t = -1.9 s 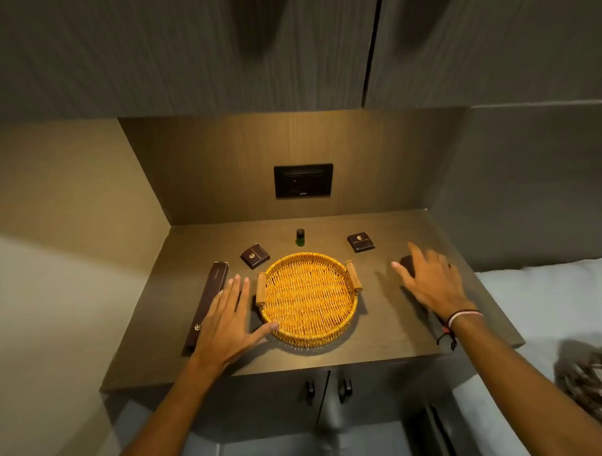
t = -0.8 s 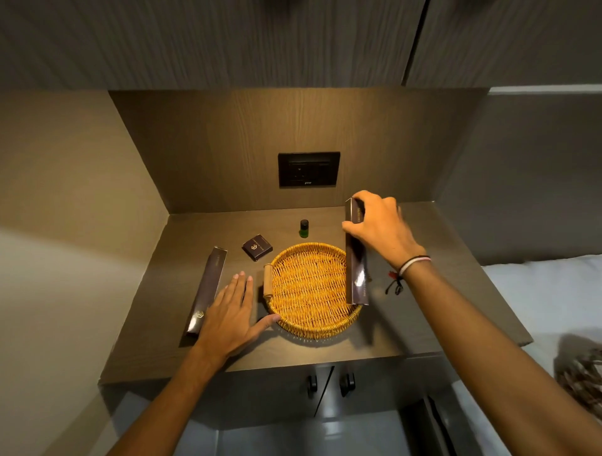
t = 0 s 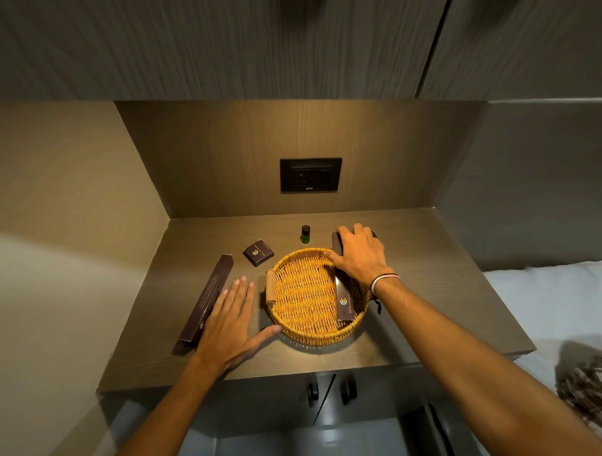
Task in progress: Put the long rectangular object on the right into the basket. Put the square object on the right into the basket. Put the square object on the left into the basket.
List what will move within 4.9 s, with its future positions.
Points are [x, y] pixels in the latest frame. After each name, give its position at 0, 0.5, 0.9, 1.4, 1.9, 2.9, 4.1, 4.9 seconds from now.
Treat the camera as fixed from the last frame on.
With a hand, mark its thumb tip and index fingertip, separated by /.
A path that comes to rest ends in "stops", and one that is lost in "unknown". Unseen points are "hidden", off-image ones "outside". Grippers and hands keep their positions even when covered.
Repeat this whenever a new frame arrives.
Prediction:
small square brown box: [367, 240] [367, 240] [367, 240] [365, 233] [311, 266] [329, 311] stops
small square brown box: [259, 253] [259, 253] [259, 253] [259, 253] [259, 253] [259, 253] [252, 251] [317, 269]
right hand: [324, 251]/[341, 233] [386, 274]/[382, 256] [371, 262]/[375, 246] [358, 232]/[364, 230] [296, 279]/[304, 258] [329, 254]/[352, 237] [256, 265]/[253, 250] [302, 280]/[314, 256]

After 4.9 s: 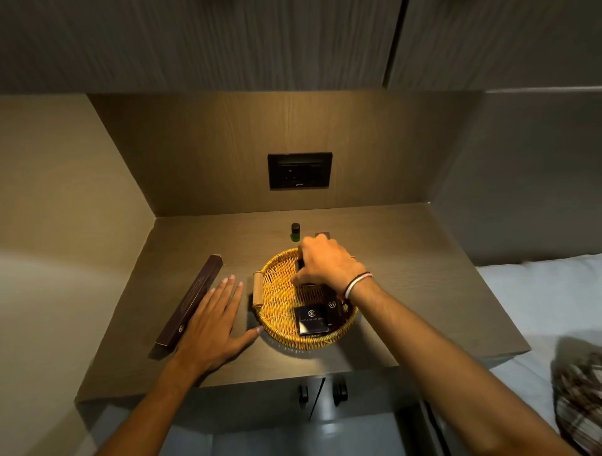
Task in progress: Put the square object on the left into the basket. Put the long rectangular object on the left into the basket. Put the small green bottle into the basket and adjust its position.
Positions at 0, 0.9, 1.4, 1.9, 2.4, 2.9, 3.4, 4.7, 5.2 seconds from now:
small square brown box: [303, 273] [307, 296] stops
long dark brown box: [189, 301] [189, 301] [196, 285] [290, 267] [278, 280] [271, 276] stops
small green bottle: [295, 232] [295, 232] [295, 232] [295, 232] [295, 232] [295, 232] [295, 232] [294, 262] [300, 268]
left hand: [260, 328]/[239, 281] [252, 316]/[240, 283] [203, 292]/[193, 274] [300, 263]/[292, 232] [293, 278]/[283, 240] [284, 279]/[285, 238] [302, 230]/[296, 199] [298, 265]/[301, 253] [295, 252]/[287, 217]
right hand: [290, 282]/[303, 257] [352, 239]/[350, 236] [371, 275]/[374, 257] stops

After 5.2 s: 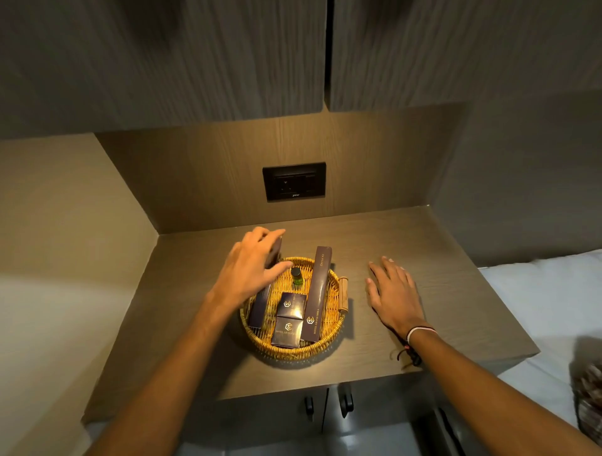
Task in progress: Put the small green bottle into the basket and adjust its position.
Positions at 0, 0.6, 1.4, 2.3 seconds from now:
round wicker basket: [293, 307] [289, 317] [293, 322] [298, 323]
left hand: [291, 263]/[282, 228] [249, 275]/[257, 279] [249, 284]/[256, 293] [254, 281]/[262, 291]
right hand: [370, 280]/[373, 263] [336, 277]/[335, 284] [333, 266]/[331, 270] [342, 267]/[338, 270]

